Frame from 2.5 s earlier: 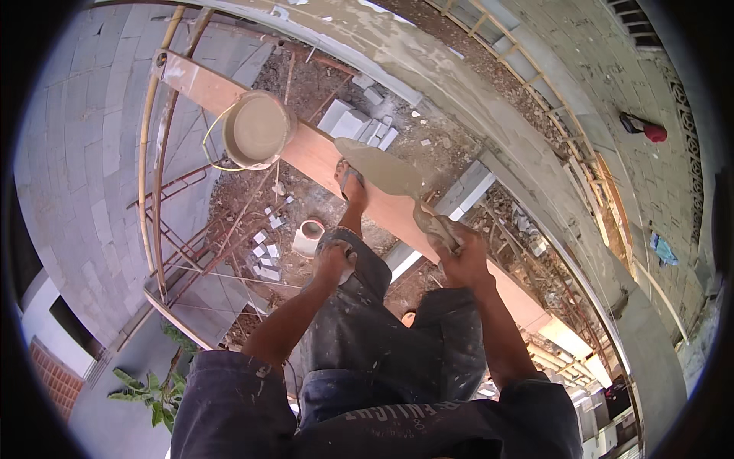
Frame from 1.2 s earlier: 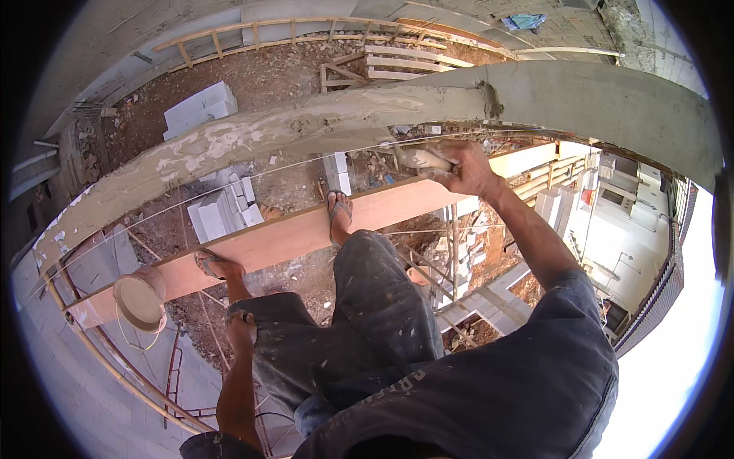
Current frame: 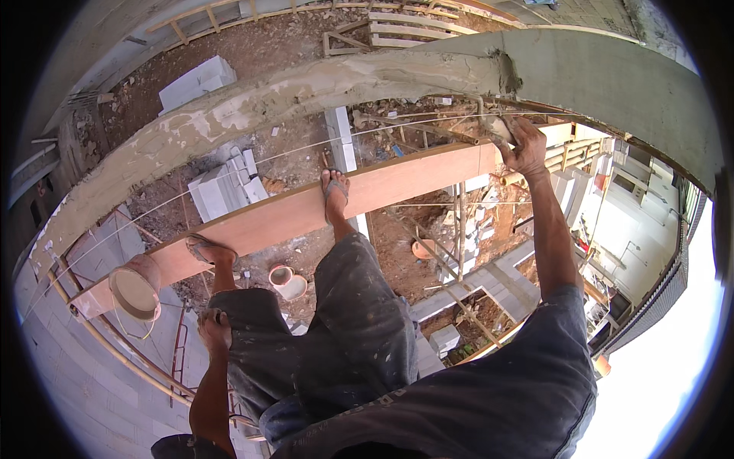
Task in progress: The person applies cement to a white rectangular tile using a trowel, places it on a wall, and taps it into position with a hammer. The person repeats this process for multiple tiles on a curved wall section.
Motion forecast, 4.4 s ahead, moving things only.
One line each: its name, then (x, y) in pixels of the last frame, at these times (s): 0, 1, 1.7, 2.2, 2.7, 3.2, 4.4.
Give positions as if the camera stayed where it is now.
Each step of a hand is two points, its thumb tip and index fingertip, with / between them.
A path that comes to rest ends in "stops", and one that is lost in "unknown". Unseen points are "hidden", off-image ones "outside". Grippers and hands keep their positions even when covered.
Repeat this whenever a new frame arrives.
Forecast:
steel trowel with wooden handle: (486, 117) (200, 228) (147, 282) (169, 265) (420, 107) (495, 100) (484, 96)
left hand: (223, 316)/(217, 312) (232, 311)/(222, 308) (228, 307)/(230, 303) (209, 303)/(206, 301) stops
right hand: (493, 135)/(503, 114) (254, 250)/(245, 224) (161, 282)/(169, 267) (225, 294)/(216, 272) (409, 162)/(403, 170) (471, 134)/(474, 138) (441, 114)/(451, 115)

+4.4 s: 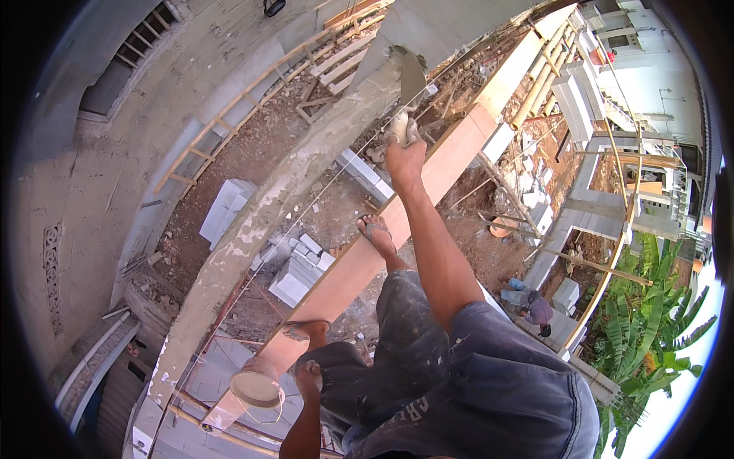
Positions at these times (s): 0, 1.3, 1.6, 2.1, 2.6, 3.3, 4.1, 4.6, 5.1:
steel trowel with wooden handle: (409, 92) (420, 73) (408, 86) (429, 128) (397, 201) (267, 379) (264, 377) (180, 370) (155, 384)
left hand: (316, 366)/(312, 362) (324, 363)/(320, 361) (318, 364)/(316, 363) (319, 363)/(316, 363) (321, 362)/(315, 362) (329, 360)/(323, 359) (328, 361)/(328, 357) (327, 352)/(328, 351) (327, 353)/(328, 351)
right hand: (388, 133)/(401, 125) (420, 127)/(430, 113) (412, 129)/(423, 112) (420, 170)/(435, 158) (407, 254)/(413, 232) (284, 373)/(272, 367) (266, 372)/(268, 361) (205, 366)/(195, 357) (172, 383)/(162, 372)

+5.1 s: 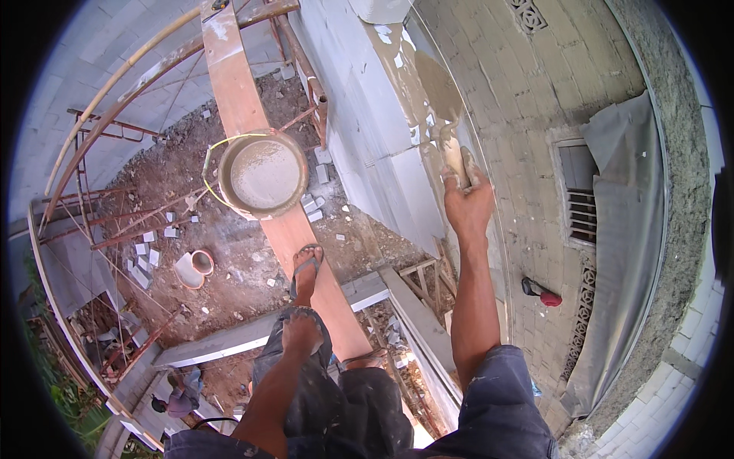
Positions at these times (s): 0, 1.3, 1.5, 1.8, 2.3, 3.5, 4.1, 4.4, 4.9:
steel trowel with wooden handle: (443, 106) (277, 195) (277, 195) (277, 195) hidden hidden hidden hidden hidden
left hand: (318, 333)/(310, 326) (304, 312)/(297, 305) (305, 293)/(296, 288) (344, 330)/(344, 322) (472, 454)/(474, 455) (457, 447)/(456, 440) (469, 458)/(468, 454) (465, 456)/(465, 452) (460, 455)/(461, 453)
right hand: (449, 173)/(460, 164) (317, 301)/(320, 291) (372, 343)/(371, 344) (386, 401)/(378, 400) (340, 434)/(332, 431) (344, 457)/(335, 455) outside/(381, 457) outside outside

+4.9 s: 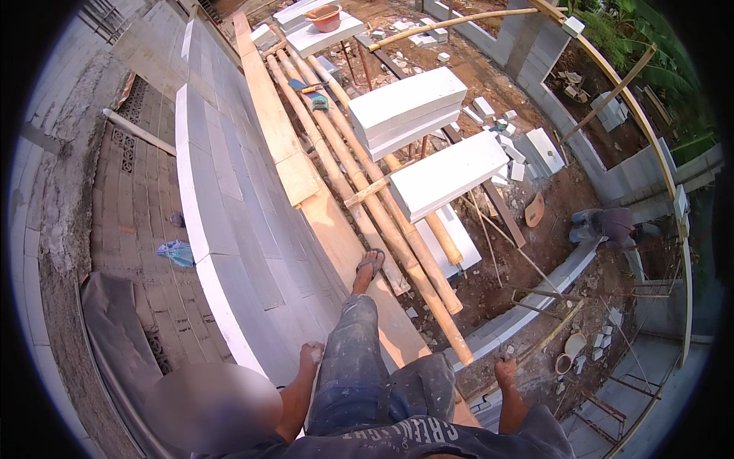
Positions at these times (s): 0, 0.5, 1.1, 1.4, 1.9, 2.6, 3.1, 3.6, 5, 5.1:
white rectangular concrete block: (447, 171) (447, 171) (443, 183) (428, 197) (417, 234) (455, 417) (479, 455) outside outside outside
left hand: (320, 343)/(322, 351) (384, 222)/(374, 224) (413, 188)/(401, 174) (391, 218)/(383, 210) (368, 225)/(368, 232) (446, 375)/(443, 365) (503, 430)/(492, 420) outside/(515, 455) outside outside
right hand: (497, 359)/(494, 358) (435, 261)/(429, 269) (453, 198)/(445, 193) (434, 222)/(429, 221) (404, 261)/(394, 267) (432, 436)/(425, 416) outside/(456, 455) outside outside outside

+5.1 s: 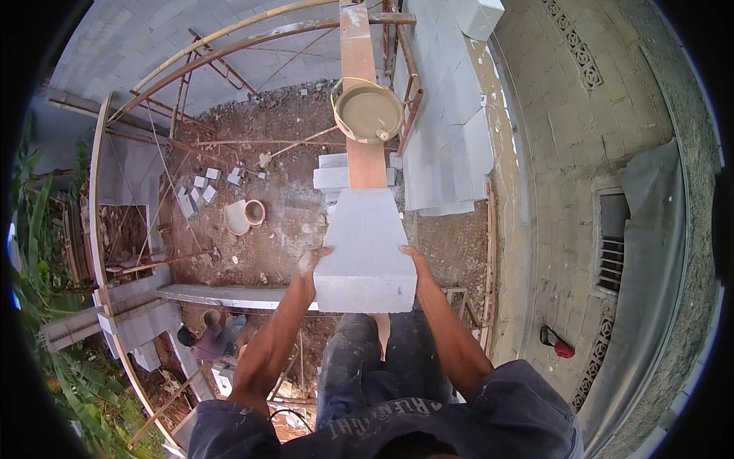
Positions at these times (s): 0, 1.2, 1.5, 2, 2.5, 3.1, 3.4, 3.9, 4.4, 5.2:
steel trowel with wooden handle: (381, 131) (372, 118) (382, 117) (416, 98) (381, 130) (348, 209) (381, 201) (457, 180) (382, 139) (391, 169)
white rectangular concrete block: (365, 252) (361, 143) (366, 149) (365, 156) (371, 160) (371, 162) (369, 165) (369, 165) (350, 161) (361, 164)
left hand: (331, 249)/(337, 251) (352, 178)/(317, 139) (334, 196)/(321, 132) (327, 189)/(324, 130) (327, 182)/(326, 132) (324, 183)/(327, 133) (324, 188)/(324, 138) (330, 188)/(323, 139) stops
right hand: (401, 247)/(389, 248) (384, 132)/(394, 127) (405, 134)/(412, 137) (469, 139)/(470, 131) (443, 173)/(437, 149) (363, 257)/(382, 238) (407, 265)/(414, 242) (488, 228)/(491, 219) (412, 107)/(397, 93) (392, 240)/(400, 239)

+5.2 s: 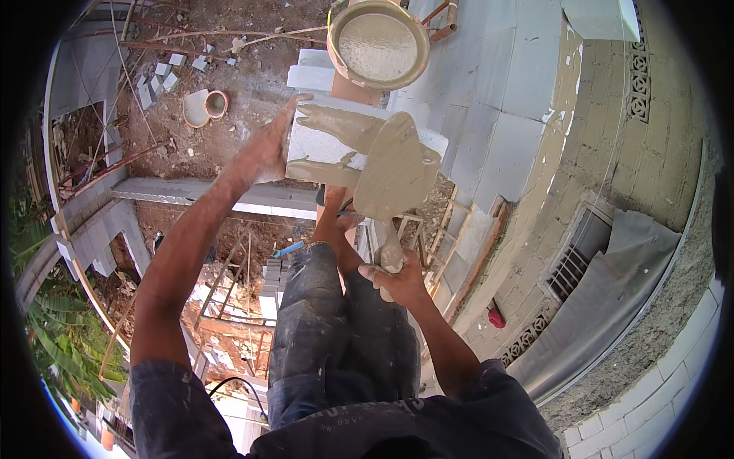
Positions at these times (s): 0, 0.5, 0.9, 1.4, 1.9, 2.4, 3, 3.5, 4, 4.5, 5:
steel trowel with wooden handle: (393, 184) (461, 179) (403, 73) (388, 75) stops
white rectangular concrete block: (350, 143) (358, 148) (355, 148) (347, 160) (309, 138) (337, 165) (535, 228) (638, 256) (594, 154) (584, 123) (582, 151)
left hand: (303, 168)/(303, 95) (306, 171)/(303, 94) (305, 184)/(302, 108) (305, 164)/(290, 112) (291, 178)/(271, 134) (326, 180)/(336, 174) (440, 220)/(457, 225) (333, 55)/(319, 55) (94, 83)/(90, 81) (94, 113)/(94, 108) (143, 113)/(146, 105)
right hand: (369, 270)/(378, 265) (439, 234)/(450, 222) (414, 108)/(415, 94) (390, 171)/(400, 126) (355, 163)/(386, 122) (381, 269)/(462, 214) (504, 377)/(581, 328) (630, 313)/(663, 293) (593, 195)/(624, 192) (581, 156)/(618, 160) (582, 148)/(618, 154)

